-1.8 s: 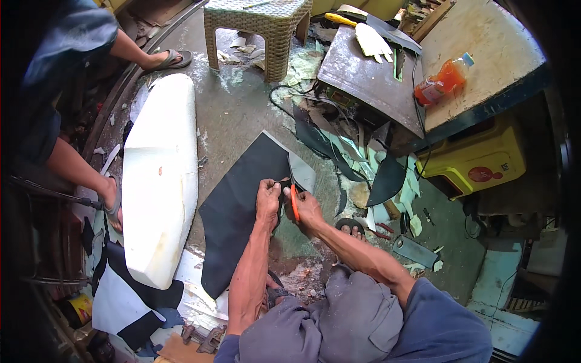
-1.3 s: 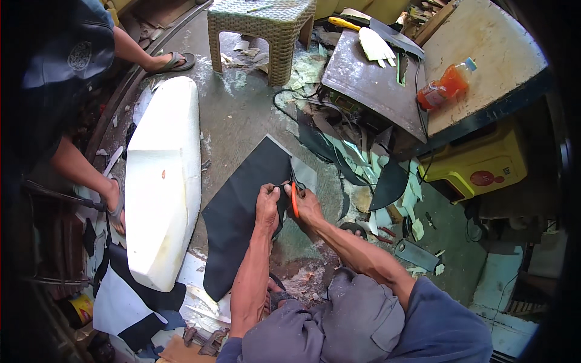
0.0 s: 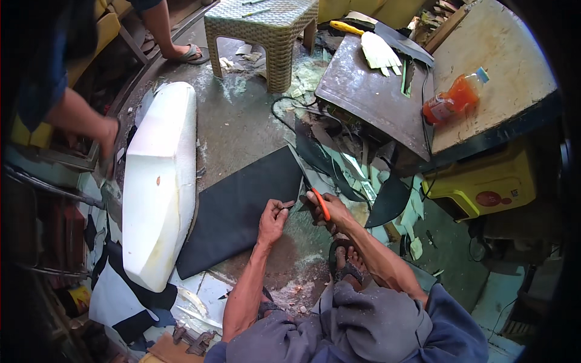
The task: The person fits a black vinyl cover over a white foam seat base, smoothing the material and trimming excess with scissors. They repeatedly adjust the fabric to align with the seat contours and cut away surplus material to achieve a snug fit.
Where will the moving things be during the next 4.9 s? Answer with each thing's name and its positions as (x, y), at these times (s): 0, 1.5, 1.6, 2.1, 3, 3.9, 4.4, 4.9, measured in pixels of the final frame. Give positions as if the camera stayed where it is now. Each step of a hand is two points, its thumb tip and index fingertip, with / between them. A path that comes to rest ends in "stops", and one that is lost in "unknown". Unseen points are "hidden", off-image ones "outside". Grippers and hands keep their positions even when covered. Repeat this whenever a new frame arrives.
black vinyl seat cover: (243, 207) (239, 206) (240, 206) (241, 206) (246, 192) (241, 198) (239, 201) (243, 195)
orange-handled scissors: (313, 189) (302, 169) (303, 168) (304, 164) (314, 206) (343, 213) (338, 215) (338, 215)
left hand: (287, 210)/(284, 207) (282, 211)/(278, 209) (282, 210)/(279, 209) (280, 209)/(277, 207) (304, 181)/(302, 179) (282, 209)/(279, 198) (246, 253)/(229, 240) (239, 262)/(224, 245)
right hand: (310, 194)/(316, 204) (297, 174)/(311, 189) (296, 171)/(309, 186) (297, 169)/(309, 183) (309, 209)/(323, 214) (345, 219)/(352, 212) (284, 224)/(277, 203) (272, 217)/(265, 196)

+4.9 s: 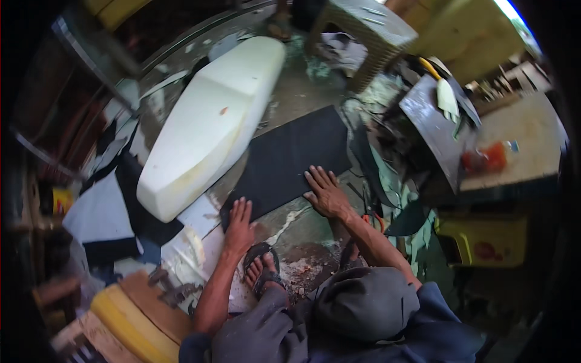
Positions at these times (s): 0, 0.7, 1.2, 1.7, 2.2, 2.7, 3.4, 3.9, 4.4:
black vinyl seat cover: (290, 163) (294, 156) (300, 160) (304, 164) (314, 166) (320, 164) (335, 195) (429, 197) (450, 206)
orange-handled scissors: (370, 211) (370, 211) (370, 211) (368, 213) (363, 218) (352, 220) (397, 239) stops
white foam seat base: (214, 123) (214, 123) (214, 123) (214, 123) (214, 123) (214, 123) (215, 124) (252, 136) (291, 156)
left hand: (255, 225)/(249, 202) (245, 219)/(245, 214) (243, 190)/(240, 182) (273, 190)/(274, 185) (297, 204)/(299, 198) (310, 206)/(308, 201) (223, 164)/(216, 149) (210, 212)/(208, 212) (304, 183)/(305, 175)
right hand: (308, 194)/(309, 173) (286, 201)/(284, 179) (276, 197)/(272, 188) (363, 226)/(373, 215) (351, 232)/(364, 211) (347, 227)/(350, 205) (381, 208)/(379, 199) (475, 189)/(464, 180) (501, 213)/(499, 206)

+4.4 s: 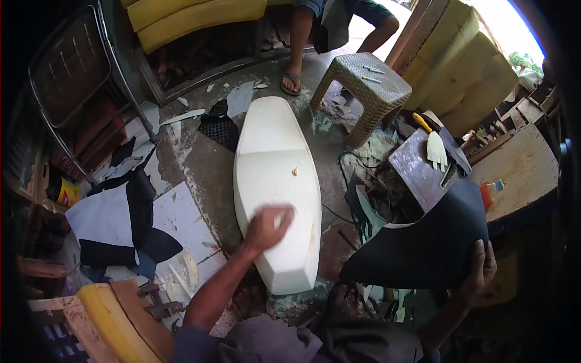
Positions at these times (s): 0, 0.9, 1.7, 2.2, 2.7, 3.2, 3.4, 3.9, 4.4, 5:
black vinyl seat cover: (428, 243) (310, 210) (269, 277) (305, 247) (264, 188) (265, 190) (270, 187) (265, 191) (270, 212) (265, 218)
left hand: (293, 222)/(295, 216) (307, 221)/(313, 207) (262, 212)/(286, 215) (233, 277)/(230, 244) (221, 193)/(213, 191) (239, 202)/(227, 201) (228, 188)/(223, 188) (208, 224)/(206, 220) (191, 235)/(192, 232) (210, 276)/(212, 266)
right hand: (480, 243)/(479, 237) (315, 216)/(327, 191) (281, 274)/(276, 240) (375, 213)/(372, 201) (329, 192)/(343, 182) (313, 228)/(313, 231) (317, 225)/(312, 231) (334, 221)/(332, 223) (347, 243)/(347, 241) (332, 263)/(331, 257)

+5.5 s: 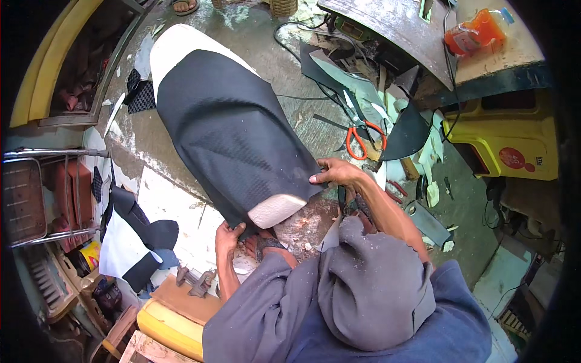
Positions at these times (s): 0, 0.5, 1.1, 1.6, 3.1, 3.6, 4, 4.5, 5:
black vinyl seat cover: (234, 136) (234, 135) (234, 134) (232, 135) (239, 134) (233, 136) (231, 139) (223, 132) (200, 101)
white foam seat base: (227, 123) (227, 123) (227, 123) (227, 123) (227, 123) (227, 123) (227, 123) (227, 123) (198, 91)
left hand: (243, 225)/(240, 220) (242, 216)/(229, 207) (266, 230)/(252, 229) (256, 232)/(253, 231) (218, 113)/(205, 95) (165, 122)/(163, 125) (202, 121)/(184, 106) (262, 205)/(244, 177) (181, 155)/(176, 139)
right hand: (311, 181)/(311, 166) (311, 189)/(309, 180) (317, 198)/(313, 189) (312, 203)/(314, 198) (245, 66)/(253, 65) (229, 59)/(240, 59) (216, 125)/(207, 100) (282, 177)/(273, 146) (247, 169)/(247, 137)

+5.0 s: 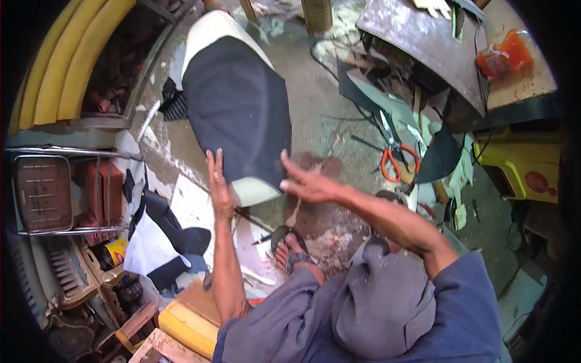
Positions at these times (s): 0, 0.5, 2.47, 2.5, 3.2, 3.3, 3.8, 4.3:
black vinyl seat cover: (238, 116) (224, 126) (208, 171) (208, 172) stops
orange-handled scissors: (395, 148) (395, 148) (271, 160) (270, 159) (278, 147) (274, 142) (268, 136) (255, 128)
white foam seat base: (236, 104) (226, 108) (239, 141) stops
left hand: (219, 170)/(214, 153) (242, 185)/(228, 155) unknown
right hand: (284, 187)/(285, 155) (360, 164)/(359, 147) (273, 172)/(295, 162) (271, 171)/(294, 161) (285, 154)/(300, 157) (283, 150)/(298, 153) (274, 142)/(290, 143) (257, 133)/(282, 136)

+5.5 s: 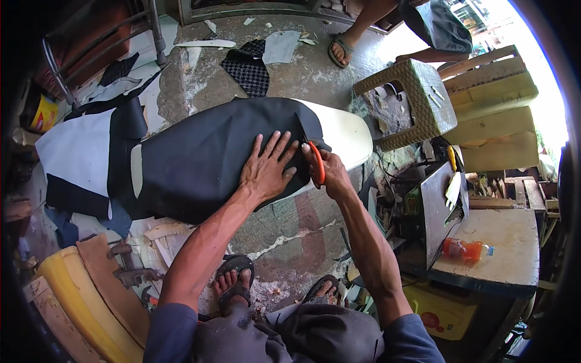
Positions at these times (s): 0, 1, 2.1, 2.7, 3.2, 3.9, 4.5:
black vinyl seat cover: hidden (214, 158) (226, 159) (242, 106) (253, 109) (228, 43) (276, 246)
orange-handled scissors: (311, 148) (304, 127) (358, 244) stops
right hand: (304, 146)/(307, 161) (296, 123)/(306, 144) (331, 247)/(340, 239) (301, 156)/(319, 146) (291, 136)/(292, 143) (329, 73)/(317, 75) (327, 278)/(327, 263)

